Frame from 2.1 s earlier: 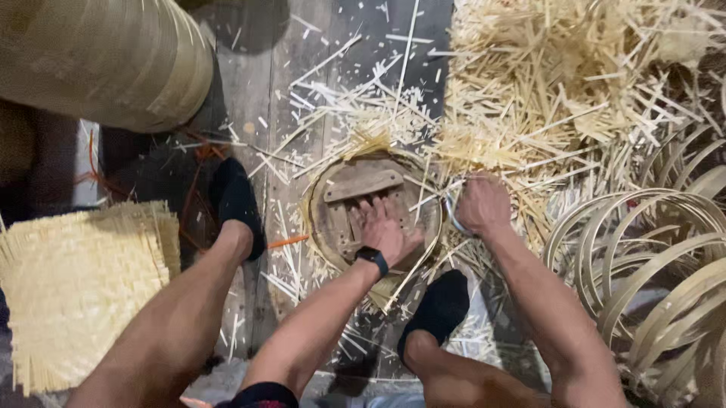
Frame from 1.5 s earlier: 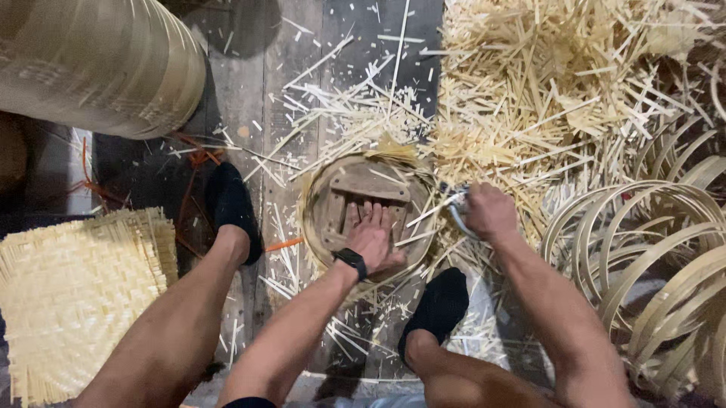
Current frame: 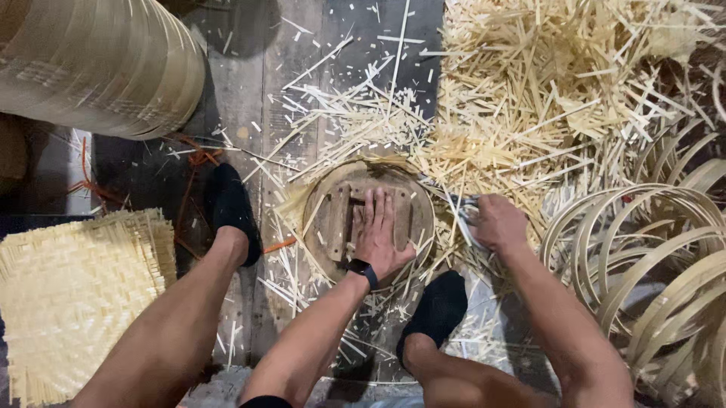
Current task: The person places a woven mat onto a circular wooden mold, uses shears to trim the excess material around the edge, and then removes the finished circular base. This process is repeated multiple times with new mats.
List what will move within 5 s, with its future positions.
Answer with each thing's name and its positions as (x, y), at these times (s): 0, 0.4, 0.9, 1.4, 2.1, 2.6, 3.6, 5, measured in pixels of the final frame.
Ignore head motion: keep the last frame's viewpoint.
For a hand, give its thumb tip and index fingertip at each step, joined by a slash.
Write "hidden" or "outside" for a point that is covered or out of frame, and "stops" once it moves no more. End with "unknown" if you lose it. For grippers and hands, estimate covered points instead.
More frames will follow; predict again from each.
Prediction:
metal shears: (454, 202) (456, 207) (456, 215) (455, 208) (446, 202) (441, 193) (463, 206) (523, 267)
left hand: (412, 246)/(385, 194) (403, 266)/(402, 207) (404, 263)/(402, 205) (400, 273)/(398, 215) (431, 223)/(379, 202) (425, 246)/(388, 209) (391, 283)/(396, 232) (380, 287)/(397, 250)
right hand: (465, 209)/(479, 199) (461, 217)/(478, 213) (460, 227)/(476, 231) (467, 218)/(476, 213) (456, 218)/(470, 204) (453, 212)/(470, 206) (475, 216)/(488, 218) (515, 278)/(524, 281)

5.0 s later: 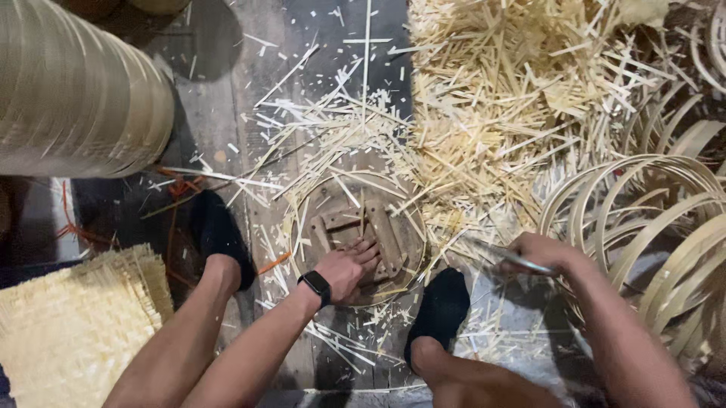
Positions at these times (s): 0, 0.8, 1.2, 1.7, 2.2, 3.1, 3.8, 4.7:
round wooden mold: (357, 239) (359, 237) (362, 244) (362, 244) (362, 244) (359, 211) (347, 213) (395, 225)
metal shears: (507, 256) (527, 158) (466, 198) stops
round woven bamboo tray: (357, 239) (359, 239) (365, 243) (366, 243) (352, 239) (360, 212) (351, 211) (283, 171)
left hand: (365, 293)/(379, 254) (369, 281)/(371, 259) (384, 177)/(379, 178) (389, 185)/(383, 177) (303, 207)/(297, 207) (341, 271)/(341, 275) (320, 253)/(311, 258) (184, 148)/(196, 152)
right hand: (500, 268)/(510, 270) (509, 155)/(539, 165) (428, 232)/(433, 228) (421, 231)/(423, 234) (410, 255)/(415, 250) (423, 235)/(424, 231) (372, 234)/(389, 205) (421, 242)/(411, 240)

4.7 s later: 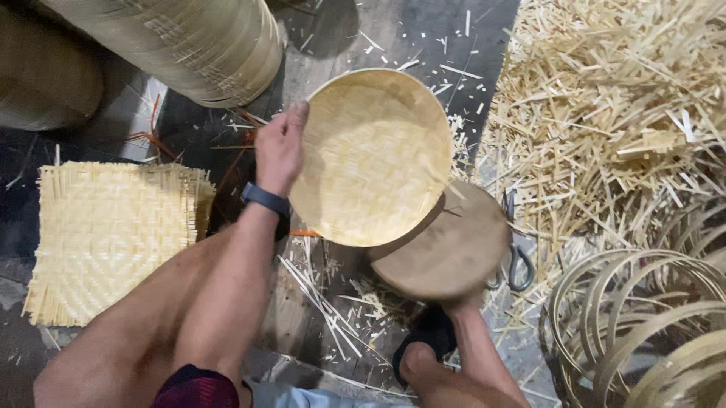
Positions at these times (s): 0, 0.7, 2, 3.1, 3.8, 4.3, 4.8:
round wooden mold: (440, 240) hidden (399, 198) stops
round woven bamboo tray: (370, 158) (404, 210) outside hidden hidden hidden hidden
square woven bamboo mat: (113, 240) (113, 240) (113, 240) (107, 258) (226, 204) (408, 200) (411, 200)
left hand: (301, 109)/(301, 116) (445, 246)/(435, 211) outside (218, 246)/(165, 231) (264, 265)/(260, 242) (357, 218)/(339, 193) (348, 197)/(326, 201)
right hand: (457, 264)/(444, 260) (477, 239)/(476, 243) (462, 280)/(463, 274) (469, 271)/(469, 267) (477, 265)/(473, 261) (455, 229)/(467, 232) (516, 222)/(556, 225)

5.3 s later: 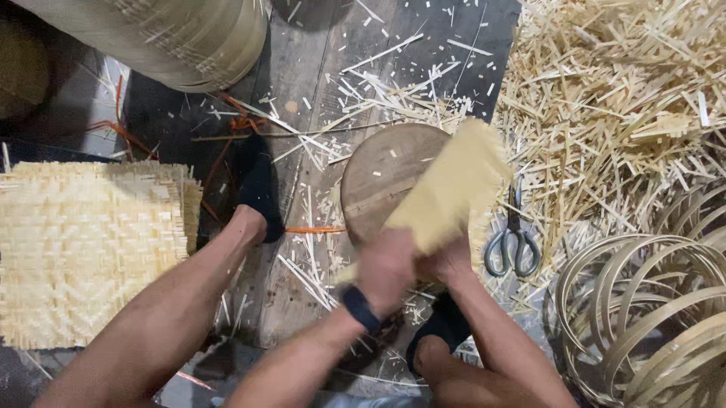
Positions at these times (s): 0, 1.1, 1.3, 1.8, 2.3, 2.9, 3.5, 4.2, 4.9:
square woven bamboo mat: (442, 198) (403, 185) (406, 189) (422, 187) stops
bamboo hoop: hidden hidden outside outside outside (512, 384) (487, 252) (459, 198) (413, 180)
left hand: (405, 245)/(412, 245) (353, 187)/(324, 165) (356, 187)/(317, 155) (495, 219)/(498, 182) (582, 332)/(568, 339) (509, 228)/(466, 280) (407, 151)/(404, 188) (350, 140)/(354, 170) (343, 175)/(337, 167)
right hand: (406, 233)/(417, 199) outside outside outside (610, 311)/(690, 329) (481, 272)/(529, 262) (659, 244)/(637, 205) (581, 213)/(580, 184) (482, 200)/(493, 192)

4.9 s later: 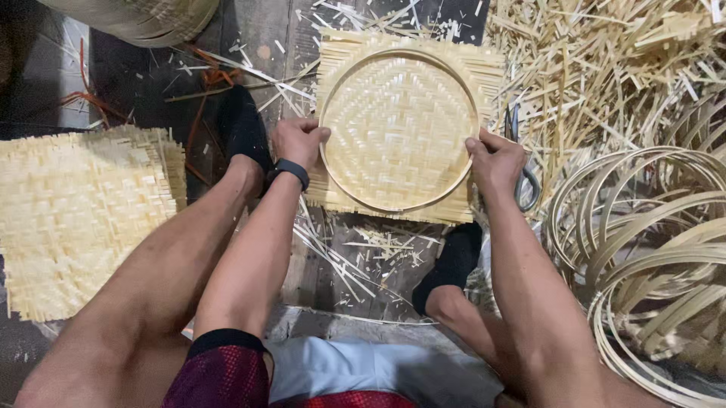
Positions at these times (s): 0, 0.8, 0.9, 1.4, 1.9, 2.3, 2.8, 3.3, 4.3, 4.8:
bamboo hoop: (398, 129) (401, 136) (402, 138) (402, 138) (412, 141) (405, 149) (401, 146) (404, 152) (393, 154) (391, 132)
left hand: (324, 132)/(318, 125) (329, 134)/(326, 130) (330, 135)/(325, 132) (342, 102)/(330, 88) (409, 57)/(408, 51) (405, 59)/(394, 74) (409, 55)/(391, 75) (406, 65)/(386, 80) (328, 105)/(325, 137) (303, 108)/(303, 122)
right hand: (472, 142)/(483, 132) (475, 146)/(480, 144) (473, 147)/(477, 146) (421, 169)/(445, 141) (377, 192)/(382, 156) (428, 68)/(426, 72) (464, 86)/(460, 108) (464, 86)/(458, 115) (342, 70)/(382, 87) (462, 50)/(472, 43)

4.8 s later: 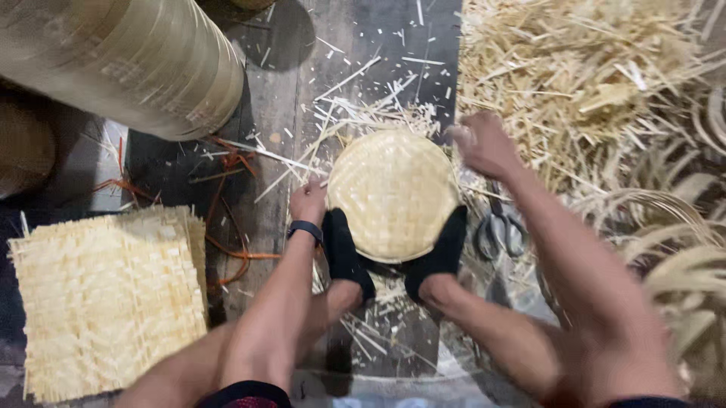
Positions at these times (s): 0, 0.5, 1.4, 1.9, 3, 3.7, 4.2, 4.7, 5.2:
metal shears: (497, 212) (497, 212) (497, 212) (497, 212) (501, 242) (468, 195) (472, 200) (467, 200) (460, 193)
square woven bamboo mat: (391, 195) (391, 195) (412, 222) (420, 220) (409, 211) (407, 213) (402, 218) stops
bamboo hoop: (391, 197) (391, 197) (411, 220) (417, 219) (405, 211) (404, 212) (402, 216) stops
left hand: (314, 178)/(315, 188) (322, 191)/(319, 197) (341, 181)/(354, 184) (400, 226)/(372, 192) (445, 233)/(436, 186) (432, 245)/(436, 196) (405, 253)/(438, 220) (401, 250)/(433, 231) (436, 254)/(416, 208)
right hand: (450, 132)/(459, 124) (494, 219)/(501, 236) (489, 211)/(473, 212) (425, 206)/(427, 167) (500, 261)/(518, 258) (480, 214)/(492, 206) (487, 210)/(492, 205) stops

